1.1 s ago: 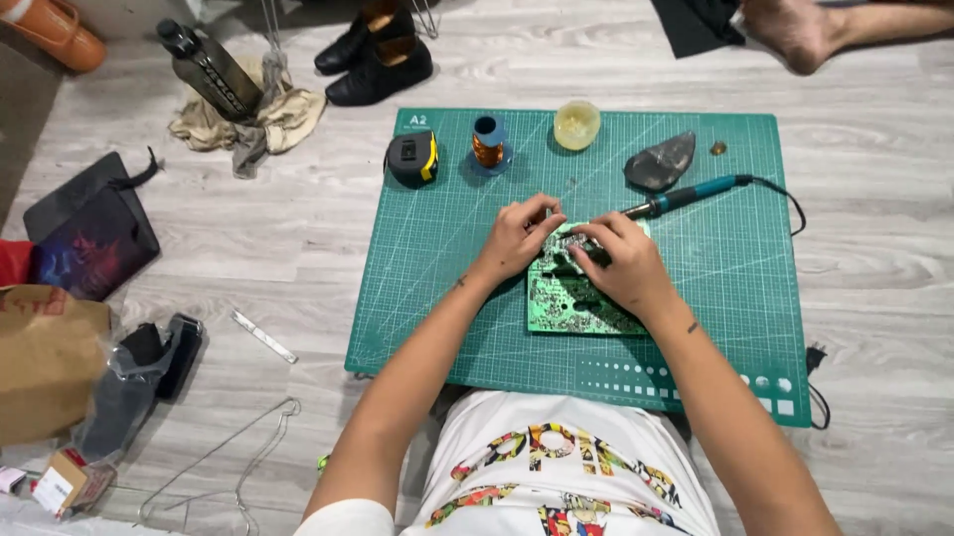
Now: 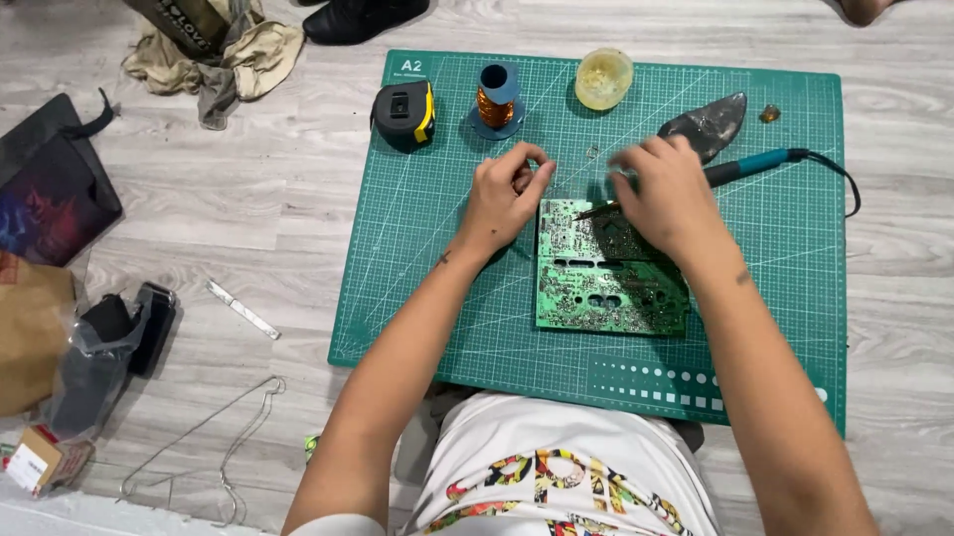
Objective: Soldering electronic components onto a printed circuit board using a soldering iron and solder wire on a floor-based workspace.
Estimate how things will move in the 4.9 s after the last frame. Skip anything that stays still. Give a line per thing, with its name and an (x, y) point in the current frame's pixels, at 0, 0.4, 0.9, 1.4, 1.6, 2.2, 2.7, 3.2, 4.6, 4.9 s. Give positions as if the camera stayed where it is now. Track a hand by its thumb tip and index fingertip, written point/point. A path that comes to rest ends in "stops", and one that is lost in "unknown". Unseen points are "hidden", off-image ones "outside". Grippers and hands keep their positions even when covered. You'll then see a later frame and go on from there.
small piece of solder wire: (593, 152) (594, 147) (604, 173) (611, 170) (619, 187) (622, 194) (623, 198) (621, 202) (618, 195) (611, 195)
left hand: (548, 165)/(548, 162) (541, 154)/(544, 143) (594, 184)/(602, 169) (602, 171)/(606, 168) (609, 179)/(617, 176) (612, 194)/(621, 190) (613, 202)/(622, 198) (609, 213)/(615, 199) (604, 199)/(616, 188) (599, 197)/(612, 176)
right hand: (617, 174)/(616, 160) (604, 155)/(607, 147) (598, 180)/(609, 177) (679, 177)/(705, 215) (623, 193)/(629, 189) (628, 198)/(623, 202) (628, 204)/(626, 209) (627, 191)/(626, 198) (626, 200)/(620, 201) (623, 203)/(618, 199)

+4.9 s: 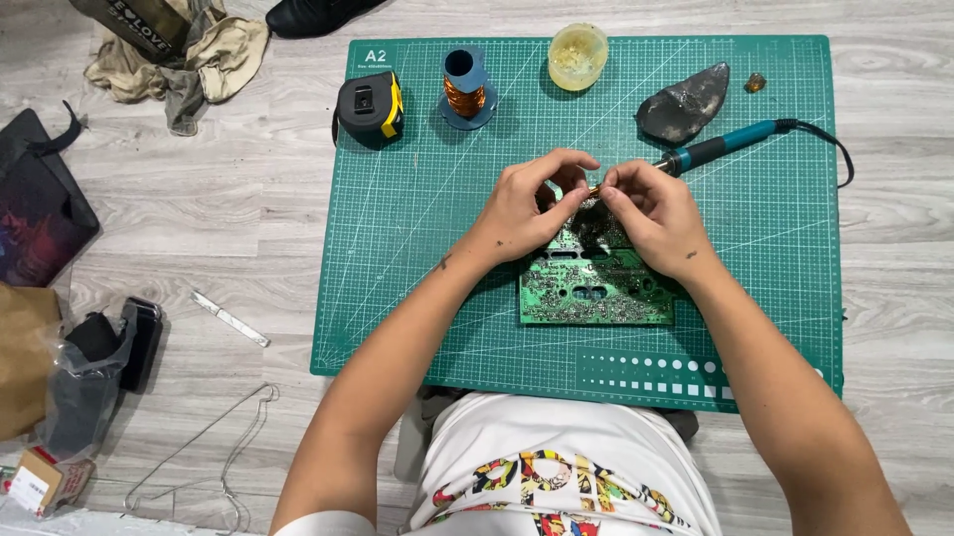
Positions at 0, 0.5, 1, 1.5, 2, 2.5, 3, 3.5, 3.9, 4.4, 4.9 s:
teal-handled soldering iron: (684, 158) (684, 158) (687, 162) (688, 164) (681, 152) (663, 157) (665, 156) (665, 156) (672, 150) (666, 170) (672, 170)
small piece of solder wire: (595, 186) (579, 160) (581, 171) (553, 144) (525, 124) (568, 154) (568, 153) (570, 152) (576, 165) (570, 223) hidden
left hand: (582, 190)/(594, 167) (567, 161)/(572, 135) (575, 178)/(579, 144) (546, 149)/(547, 126) (519, 134)/(508, 92) (557, 160)/(554, 130) (557, 159)/(552, 131) (558, 159)/(553, 131) (569, 167)/(567, 150) (566, 240)/(565, 216) (421, 215)/(408, 207)
right hand: (609, 194)/(603, 190) (662, 157)/(655, 162) (691, 166)/(689, 150) (686, 180)/(683, 151) (688, 161)/(678, 137) (657, 158)/(654, 135) (656, 159)/(660, 135) (656, 160)/(662, 136) (668, 151)/(667, 129) (670, 180)/(669, 154) (678, 165)/(672, 144)

